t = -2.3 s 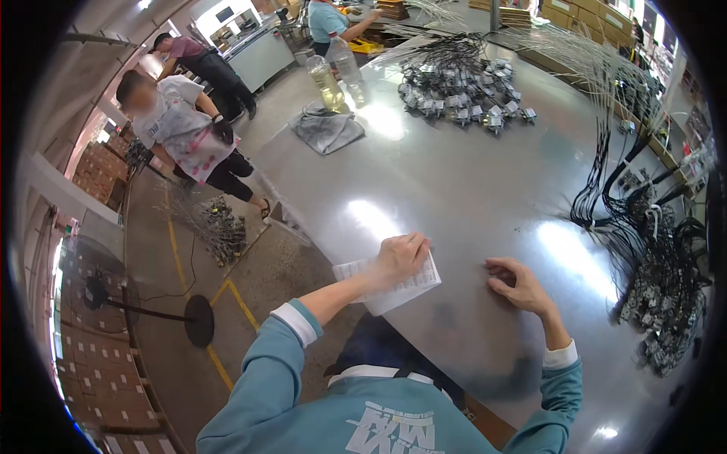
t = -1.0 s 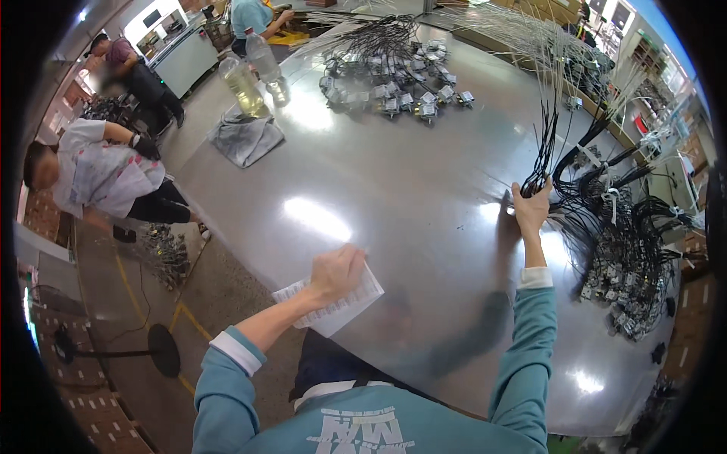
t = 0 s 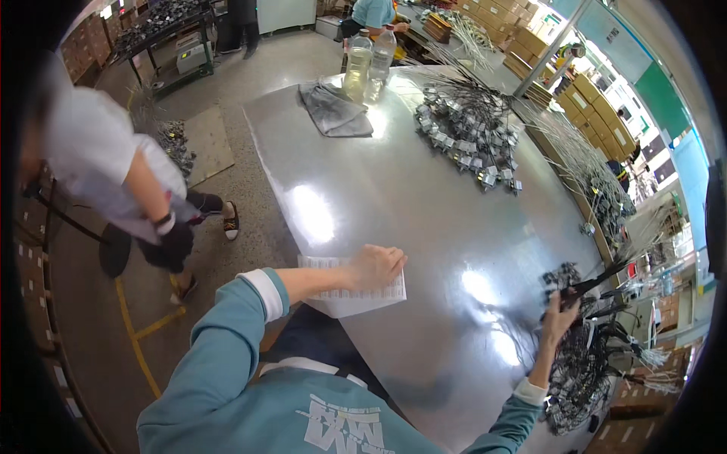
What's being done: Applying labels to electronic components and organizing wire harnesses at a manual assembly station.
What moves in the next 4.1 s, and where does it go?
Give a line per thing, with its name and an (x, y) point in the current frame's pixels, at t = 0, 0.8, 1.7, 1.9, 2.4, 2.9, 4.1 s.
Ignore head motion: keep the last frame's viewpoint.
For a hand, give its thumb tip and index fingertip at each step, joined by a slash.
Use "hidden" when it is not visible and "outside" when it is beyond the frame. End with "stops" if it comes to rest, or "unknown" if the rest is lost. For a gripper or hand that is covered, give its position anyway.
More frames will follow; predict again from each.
left hand: (404, 261)/(392, 263) (335, 227)/(327, 234) (324, 225)/(313, 229) (319, 226)/(310, 231) (311, 223)/(303, 228) (312, 226)/(304, 231) (317, 229)/(307, 235)
right hand: (558, 292)/(568, 289) (583, 252)/(579, 222) (600, 238)/(597, 232) (514, 272)/(513, 276) (484, 264)/(487, 268) (484, 266)/(487, 270) (490, 271)/(492, 278)

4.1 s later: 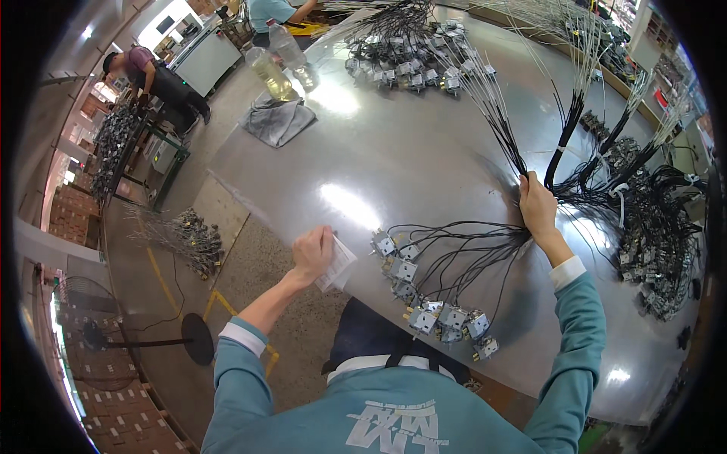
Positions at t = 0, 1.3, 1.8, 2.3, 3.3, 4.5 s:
left hand: (328, 228)/(325, 238) (322, 245)/(327, 260) (424, 324)/(422, 317) (416, 266)/(413, 264) (414, 205)/(418, 208) (419, 351)/(409, 339)
right hand: (521, 177)/(529, 184) (487, 282)/(490, 246) (440, 330)/(445, 295) (495, 307)/(487, 282) (534, 280)/(525, 253) (447, 315)/(436, 282)

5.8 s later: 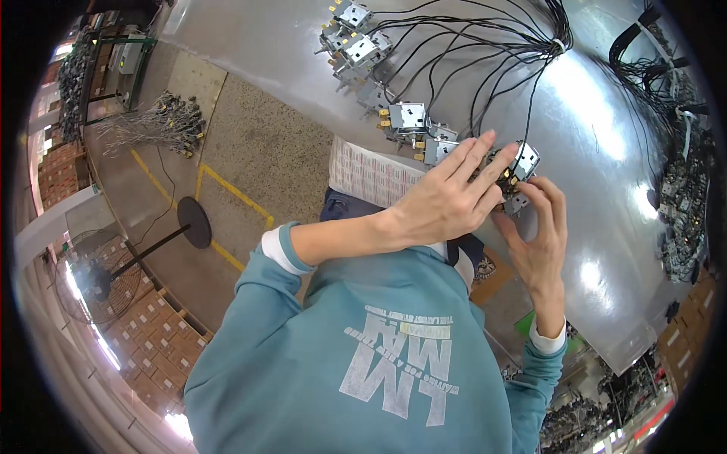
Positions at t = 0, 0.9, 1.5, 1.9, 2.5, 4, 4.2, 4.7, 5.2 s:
left hand: (488, 201)/(479, 184) (499, 188)/(498, 172) (503, 184)/(499, 167) (504, 186)/(508, 161) (503, 186)/(503, 171) (476, 168)/(497, 136) (456, 154)/(475, 136) (435, 145)/(434, 136) (423, 135)/(422, 131)
right hand: (507, 218)/(522, 184) (555, 200)/(555, 167) (577, 186)/(585, 154) (546, 174)/(530, 137) (581, 190)/(577, 152) (532, 142)/(537, 119) (519, 143)/(521, 115) (501, 135)/(498, 100) (498, 147)/(501, 112)

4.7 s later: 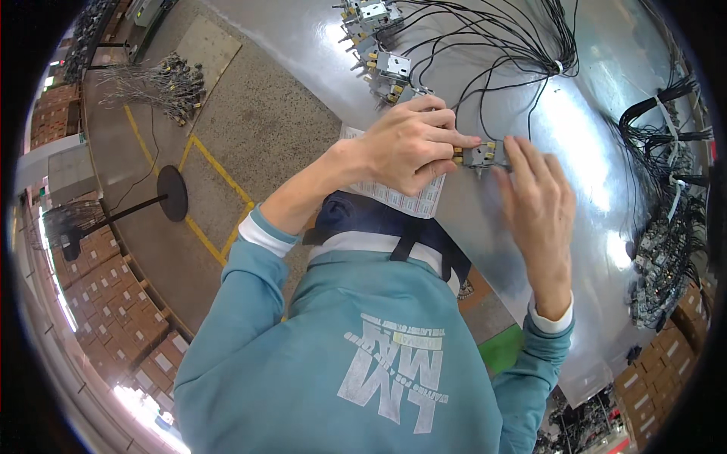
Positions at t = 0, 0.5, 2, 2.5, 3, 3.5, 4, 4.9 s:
small white label sticker: hidden hidden hidden hidden hidden (498, 195) (560, 177) (602, 198)
left hand: (443, 168)/(444, 159) (434, 157)/(434, 152) (522, 183)/(517, 174) (498, 176)/(482, 165) (484, 194)/(483, 172) (481, 178)/(479, 161) (480, 170)/(476, 162) (495, 239)/(494, 223)
right hand: (506, 171)/(511, 139) (500, 181)/(509, 150) (520, 216)/(541, 194) (477, 201)/(485, 194) (492, 201)/(496, 194) (499, 208)/(510, 199) (502, 197)/(559, 176) (541, 216)/(595, 200)

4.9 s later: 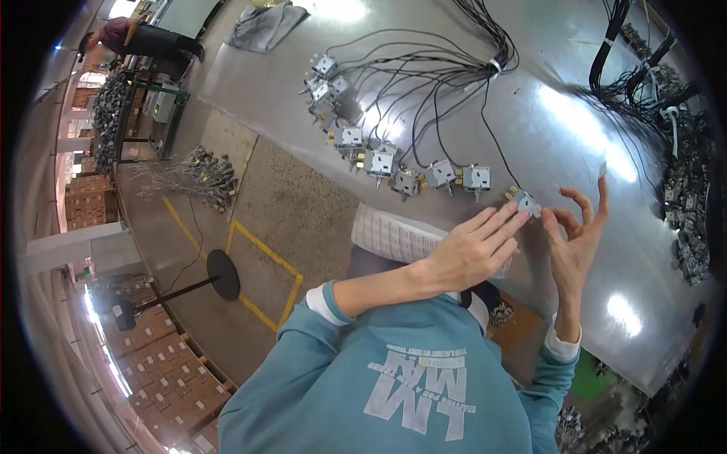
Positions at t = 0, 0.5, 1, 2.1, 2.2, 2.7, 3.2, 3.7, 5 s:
small white label sticker: (603, 169) (588, 158) (627, 155) (526, 86) (525, 88) (525, 88) (522, 95) (519, 102) (486, 149)
left hand: (512, 250)/(507, 235) (512, 251)/(509, 230) (525, 243)/(523, 220) (544, 239)/(541, 222) (544, 239)/(541, 222) (543, 242)/(538, 229) (544, 243)/(540, 231) (548, 239)/(548, 223) (498, 208)/(483, 182)
right hand: (550, 213)/(599, 175) (542, 207)/(587, 163) (564, 198)/(616, 157) (510, 162)/(527, 95) (510, 161)/(527, 96) (509, 164)/(526, 101) (511, 162)/(526, 103) (508, 159)/(525, 106) (495, 144)/(500, 140)

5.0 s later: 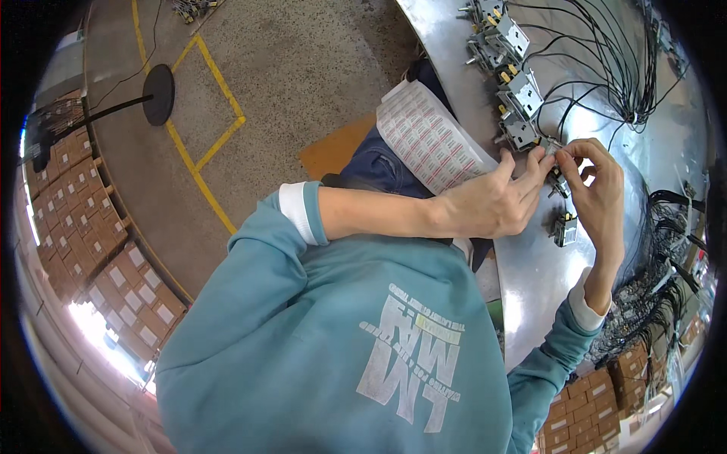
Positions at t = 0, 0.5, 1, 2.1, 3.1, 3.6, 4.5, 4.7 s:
left hand: (523, 202)/(527, 170) (523, 209)/(525, 177) (524, 217)/(523, 188) (532, 201)/(538, 161) (522, 219)/(532, 187) (520, 225)/(525, 193) (450, 181)/(454, 166) (433, 77)/(431, 71)
right hand: (563, 154)/(566, 154) (564, 154)/(567, 155) (566, 153)/(568, 156) (588, 153)/(613, 165) (543, 141)/(542, 137) (534, 135)/(541, 131) (487, 142)/(522, 95) (480, 149)/(514, 100)

